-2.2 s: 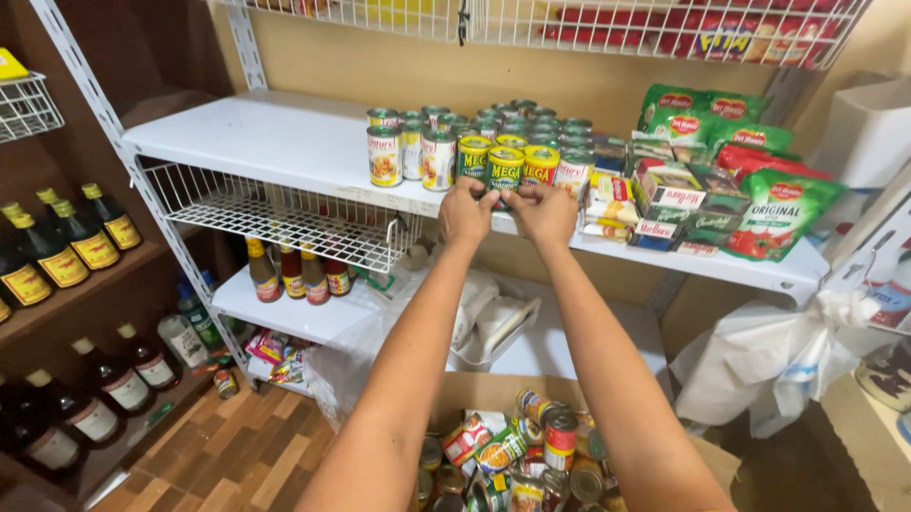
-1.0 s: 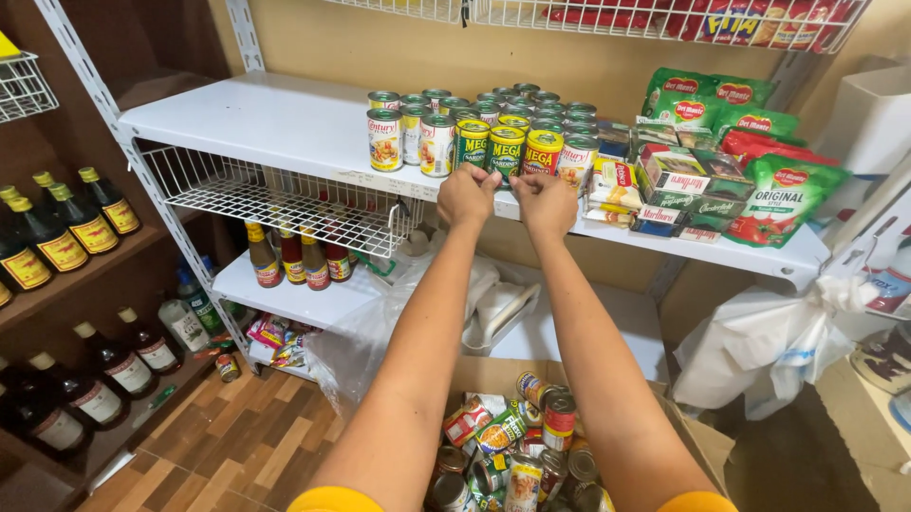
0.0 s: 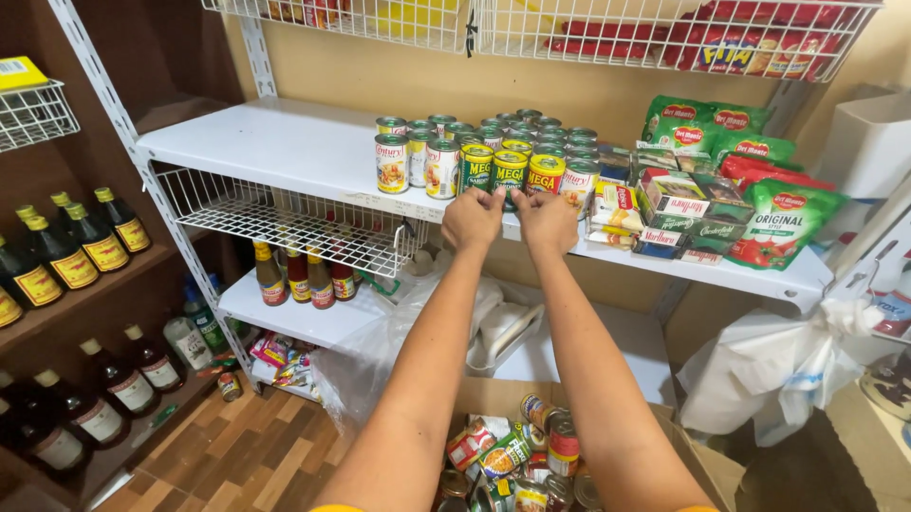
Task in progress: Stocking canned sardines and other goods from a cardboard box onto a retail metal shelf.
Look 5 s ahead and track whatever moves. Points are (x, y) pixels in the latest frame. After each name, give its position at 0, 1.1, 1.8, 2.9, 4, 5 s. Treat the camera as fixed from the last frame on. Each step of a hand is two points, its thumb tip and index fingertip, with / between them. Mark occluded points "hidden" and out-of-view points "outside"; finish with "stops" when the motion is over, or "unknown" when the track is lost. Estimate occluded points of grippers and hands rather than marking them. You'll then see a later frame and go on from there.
green can with orange food picture: (504, 454) (504, 454) (504, 454) (526, 438) (519, 424) hidden
left hand: (504, 191)/(489, 208) (516, 335)/(510, 325) (504, 470)/(501, 456) (514, 464)/(502, 454) (512, 469)/(497, 412) (532, 470)/(537, 454)
right hand: (512, 194)/(526, 211) (556, 352)/(551, 345) (541, 455)/(540, 445) (533, 471)/(531, 442) (512, 446)/(527, 422) (550, 458)/(552, 435)

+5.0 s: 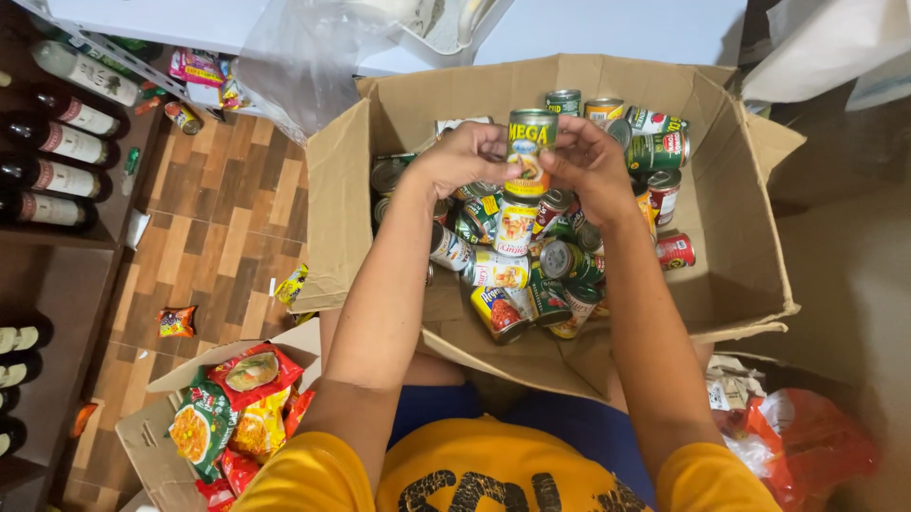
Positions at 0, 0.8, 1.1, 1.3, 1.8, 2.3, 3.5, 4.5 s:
olive-green and gold Mega can: (531, 152) (540, 139) (543, 138) (532, 144) (526, 148) (525, 147) (508, 60) outside
left hand: (518, 175)/(527, 151) (520, 152)/(523, 127) (520, 151)/(523, 119) (522, 161)/(512, 88) (512, 167)/(528, 106) (519, 163)/(519, 101) (506, 68)/(508, 22) outside
right hand: (543, 157)/(549, 124) (550, 149)/(547, 125) (549, 147)/(557, 125) (547, 149)/(557, 129) (541, 161)/(554, 122) (540, 153)/(558, 118) (523, 67)/(527, 27) outside

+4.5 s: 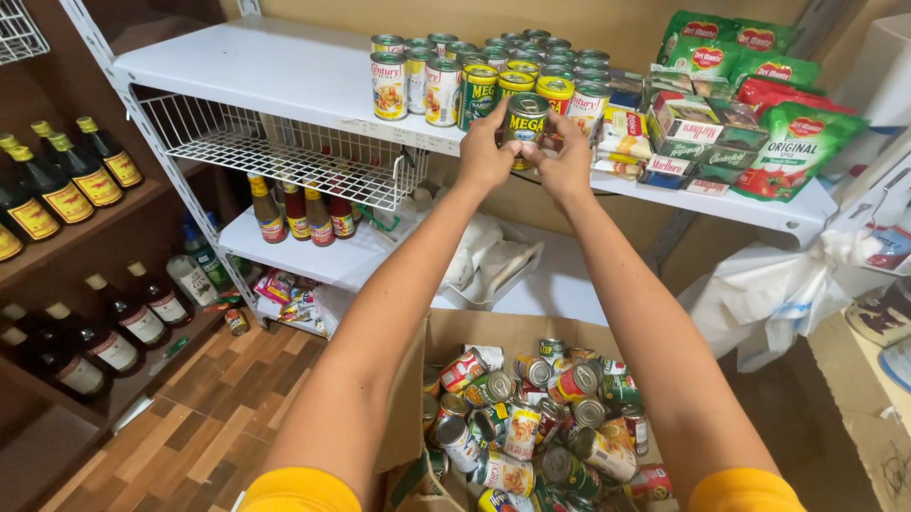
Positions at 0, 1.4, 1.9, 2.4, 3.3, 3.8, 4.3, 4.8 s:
olive-green and gold Mega can: (525, 128) (514, 109) (510, 109) (511, 109) (513, 108) hidden hidden hidden
red and white labelled can: (461, 371) (461, 371) (461, 371) (461, 371) (461, 371) (461, 371) (461, 371) (476, 402)
left hand: (516, 146)/(505, 93) (508, 132)/(487, 131) (503, 127)/(485, 132) (507, 131)/(490, 134) (511, 133)/(492, 140) (533, 310)/(526, 296) (524, 413)/(523, 398) (524, 430)/(522, 413)
right hand: (522, 150)/(540, 110) (514, 134)/(529, 135) (514, 142)/(526, 135) (517, 136)/(529, 132) (509, 150)/(529, 140) (576, 345)/(570, 337) (562, 405)/(557, 394) (532, 444)/(530, 425)

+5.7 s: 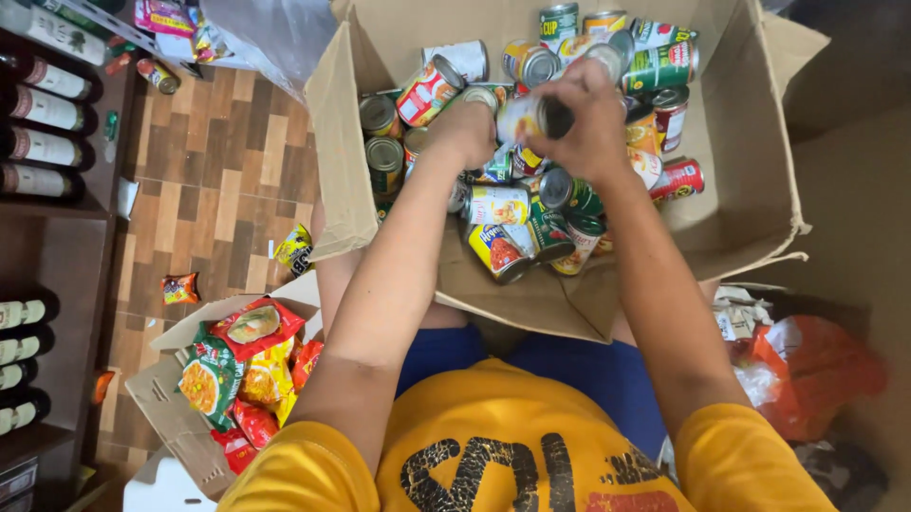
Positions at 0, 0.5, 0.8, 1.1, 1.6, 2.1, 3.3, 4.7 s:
green Mega sardines can with yellow top: hidden hidden (587, 157) (591, 115) (568, 81) (566, 76) (558, 75) (568, 93)
white Century tuna can: (530, 119) (516, 96) stops
white Century tuna can: (642, 166) (642, 166) (642, 166) (716, 160) (696, 180) stops
left hand: (486, 151)/(487, 143) (568, 267)/(552, 159) (595, 200)/(579, 142) (585, 113)/(548, 77) (587, 134)/(558, 44) (540, 71)/(551, 54) (539, 85)/(533, 39) (550, 110)/(542, 84)
right hand: (526, 144)/(534, 97) (579, 96)/(577, 79) (577, 98)/(576, 81) (613, 61)/(599, 56) (589, 81)/(581, 57) (590, 84)/(592, 45) (584, 71)/(566, 41) (596, 55)/(544, 64)

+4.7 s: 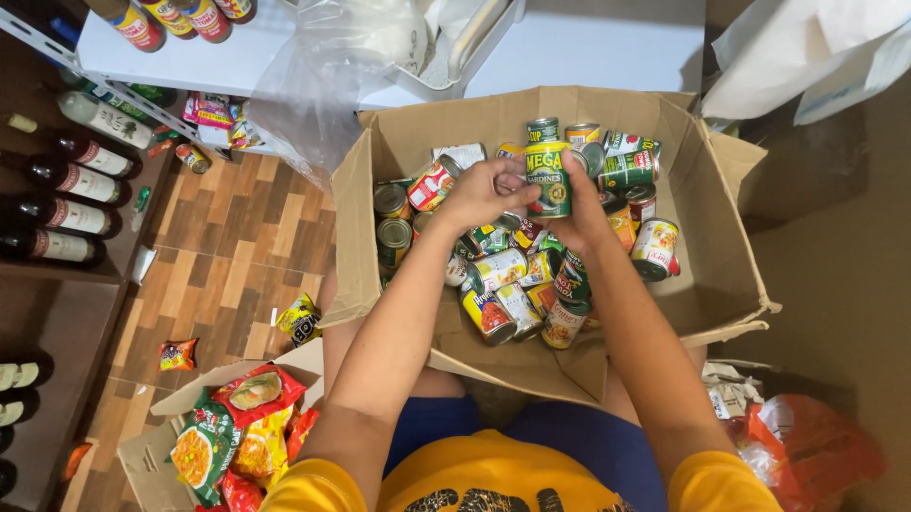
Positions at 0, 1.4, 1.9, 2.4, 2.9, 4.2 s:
green Mega sardines can with yellow top: (548, 179) outside outside outside outside outside
left hand: (534, 192)/(527, 172) outside outside outside outside outside
right hand: (568, 151)/(528, 157) outside outside outside outside outside

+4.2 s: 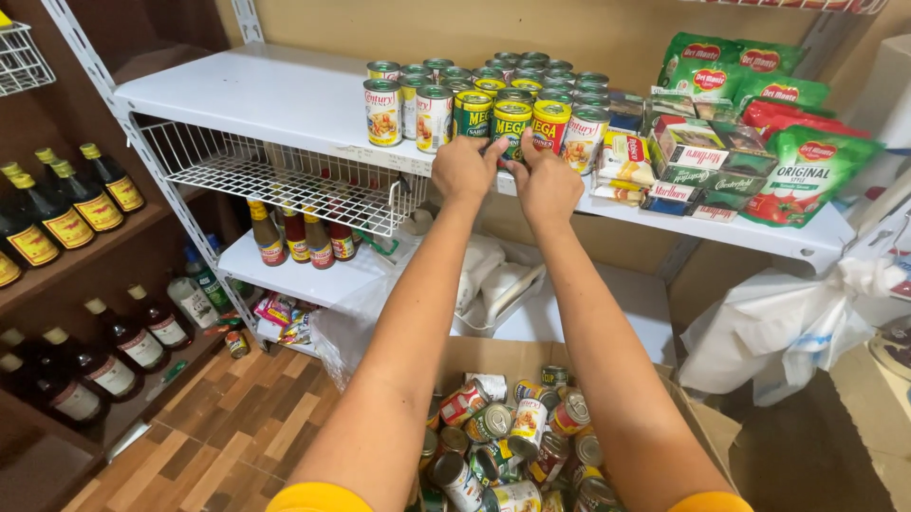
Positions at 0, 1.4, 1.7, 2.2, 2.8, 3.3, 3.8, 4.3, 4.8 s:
white Century tuna can: (527, 424) (527, 424) (527, 424) (527, 424) (527, 424) (542, 435) outside outside outside
red can with yellow band: (569, 414) (569, 414) (569, 414) (569, 414) (574, 423) (565, 436) (565, 439) (539, 481) outside
red and white labelled can: (463, 402) (463, 402) (463, 402) (463, 402) (463, 402) (463, 402) (463, 402) (493, 423) (488, 424)
left hand: (508, 139)/(488, 145) (500, 141)/(486, 147) (501, 161)/(482, 149) (520, 330)/(518, 325) (529, 424)/(528, 414) (544, 474)/(535, 419) (536, 495)/(512, 499) (498, 446)/(494, 419) (493, 434)/(487, 416)
right hand: (508, 160)/(524, 130) (507, 158)/(517, 137) (511, 178)/(519, 152) (568, 366)/(568, 349) (553, 422)/(560, 402) (559, 449)/(562, 418) (556, 442)/(562, 414) (536, 454)/(528, 433) outside/(485, 459)

